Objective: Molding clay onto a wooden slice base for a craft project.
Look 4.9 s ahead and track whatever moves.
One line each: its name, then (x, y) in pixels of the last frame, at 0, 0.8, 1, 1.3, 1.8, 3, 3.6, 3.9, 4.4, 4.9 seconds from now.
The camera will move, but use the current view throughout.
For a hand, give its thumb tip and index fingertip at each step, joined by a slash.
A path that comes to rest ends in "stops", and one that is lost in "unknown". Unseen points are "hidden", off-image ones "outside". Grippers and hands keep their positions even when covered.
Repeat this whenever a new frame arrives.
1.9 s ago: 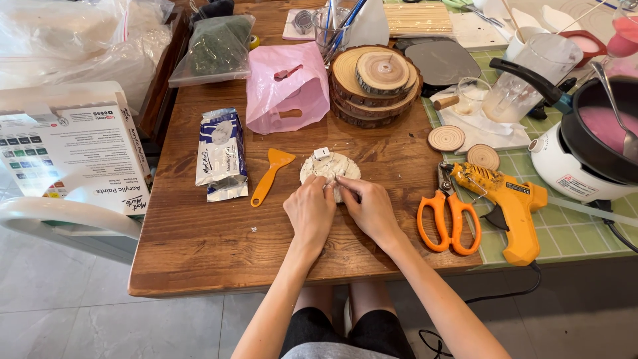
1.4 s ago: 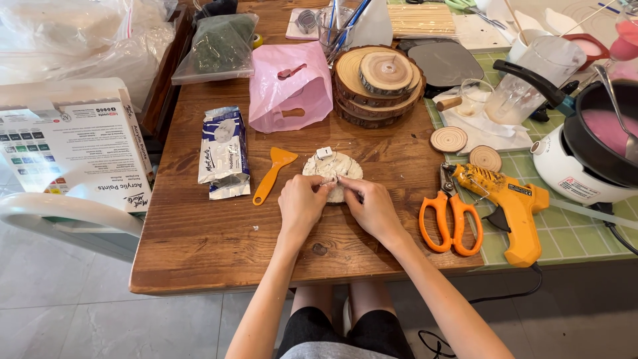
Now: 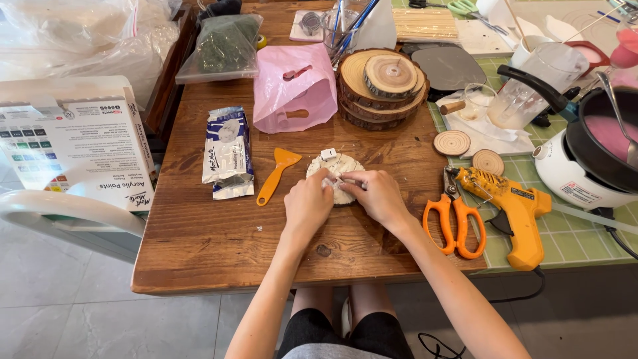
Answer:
left hand: (328, 187)/(328, 176) (334, 191)/(333, 183) (336, 185)/(333, 178) (338, 179)/(336, 175) (329, 180)/(333, 173) (331, 196)/(329, 189) (335, 190)/(331, 178) (335, 191)/(330, 182) (326, 192)/(327, 185) (333, 197)/(331, 192)

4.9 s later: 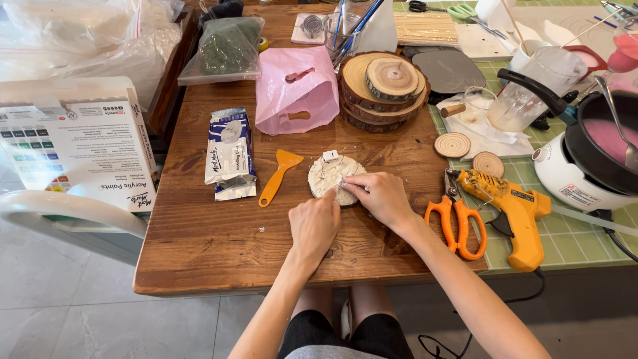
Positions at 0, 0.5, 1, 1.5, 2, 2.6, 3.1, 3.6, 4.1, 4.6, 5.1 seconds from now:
small lump of white clay: hidden hidden (384, 209) (363, 229) (359, 230) (362, 184) hidden hidden hidden hidden hidden
left hand: (333, 199)/(331, 194) (337, 202)/(335, 204) (349, 205)/(344, 192) (358, 228)/(354, 224) (344, 221)/(349, 221) (353, 177)/(348, 167) (331, 175)/(326, 164) (325, 199)/(319, 186) (329, 199)/(319, 171) (329, 195)/(319, 173) (328, 192)/(319, 164)
right hand: (345, 188)/(347, 181) (347, 189)/(346, 183) (407, 171)/(367, 169) (361, 228)/(347, 217) (362, 226)/(345, 217) (367, 175)/(356, 181) (354, 185)/(355, 179) (346, 182)/(350, 184) (346, 192)/(346, 179) stops

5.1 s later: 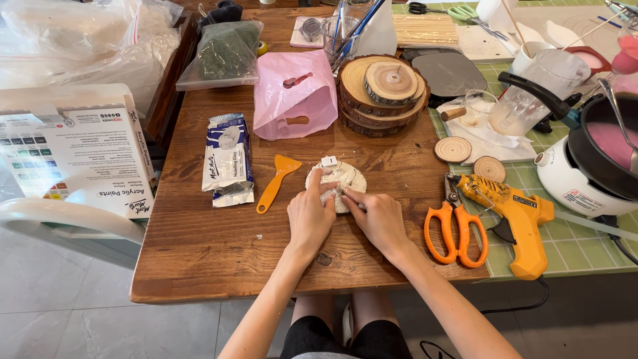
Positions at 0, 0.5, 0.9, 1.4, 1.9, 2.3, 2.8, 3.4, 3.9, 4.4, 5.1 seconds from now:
left hand: (328, 197)/(318, 169) (326, 201)/(316, 178) (324, 208)/(317, 190) (329, 220)/(321, 201) (335, 224)/(328, 206) (334, 227)/(322, 206) (328, 223)/(318, 210) (332, 220)/(323, 207) (330, 203)/(319, 197) (331, 204)/(320, 189) (330, 205)/(318, 188)
right hand: (346, 200)/(346, 188) (347, 207)/(344, 195) (350, 205)/(349, 191) (349, 213)/(344, 200) (349, 218)/(342, 197) (352, 220)/(346, 203) (355, 211)/(346, 193) (356, 213)/(345, 196) (354, 204)/(348, 187) (357, 213)/(346, 193) (364, 218)/(347, 196)

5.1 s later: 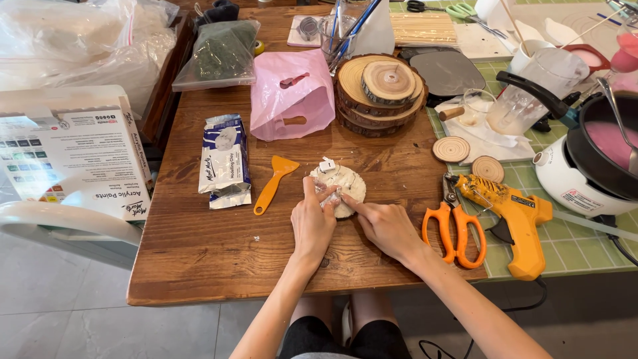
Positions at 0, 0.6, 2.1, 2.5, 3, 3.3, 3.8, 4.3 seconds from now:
left hand: (328, 203)/(315, 186) (329, 204)/(311, 189) (333, 195)/(321, 175) (329, 201)/(317, 180) (332, 209)/(317, 190) (331, 200)/(318, 185) (331, 193)/(329, 167) (333, 196)/(330, 167)
right hand: (361, 215)/(345, 194) (361, 212)/(349, 197) (347, 207)/(342, 195) (351, 211)/(346, 195) (355, 207)/(347, 187) (353, 203)/(346, 188) (337, 219)/(348, 196) (339, 220)/(348, 196)

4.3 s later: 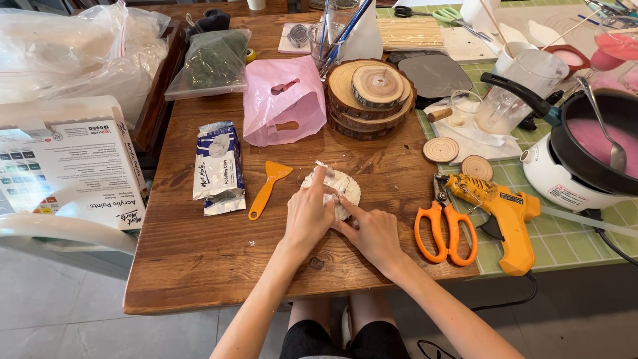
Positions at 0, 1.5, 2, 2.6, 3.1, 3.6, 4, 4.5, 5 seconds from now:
left hand: (328, 199)/(324, 171) (339, 177)/(339, 179) (322, 215)/(320, 204) (344, 213)/(338, 201) (349, 213)/(342, 200) (349, 216)/(342, 200) (347, 214)/(340, 199) (344, 212)/(343, 200) (342, 211)/(341, 198)
right hand: (335, 223)/(343, 199) (353, 199)/(352, 185) (352, 197)/(343, 189) (353, 195)/(344, 183) (351, 195)/(344, 186) (351, 191)/(349, 186) stops

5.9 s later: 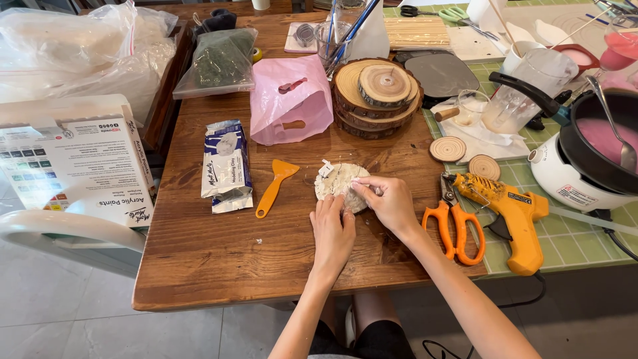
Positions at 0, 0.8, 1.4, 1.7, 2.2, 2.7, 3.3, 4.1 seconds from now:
clay-covered round wood slice with small white tag: (344, 188) (344, 188) (341, 187) (343, 188) (341, 189) (339, 191) (338, 200) (337, 199)
left hand: (347, 212)/(343, 196) (348, 212)/(344, 196) (344, 209)/(336, 194) (345, 210)/(339, 195) (345, 212)/(338, 202) (351, 201)/(340, 192) (338, 214)/(334, 201) (345, 235)/(340, 220)
right hand: (355, 188)/(356, 181) (353, 186)/(351, 182) (351, 195)/(354, 183) (351, 190)/(351, 181) (348, 192)/(346, 187) (372, 192)/(371, 187) (356, 225)/(351, 203) (354, 227)/(353, 198)

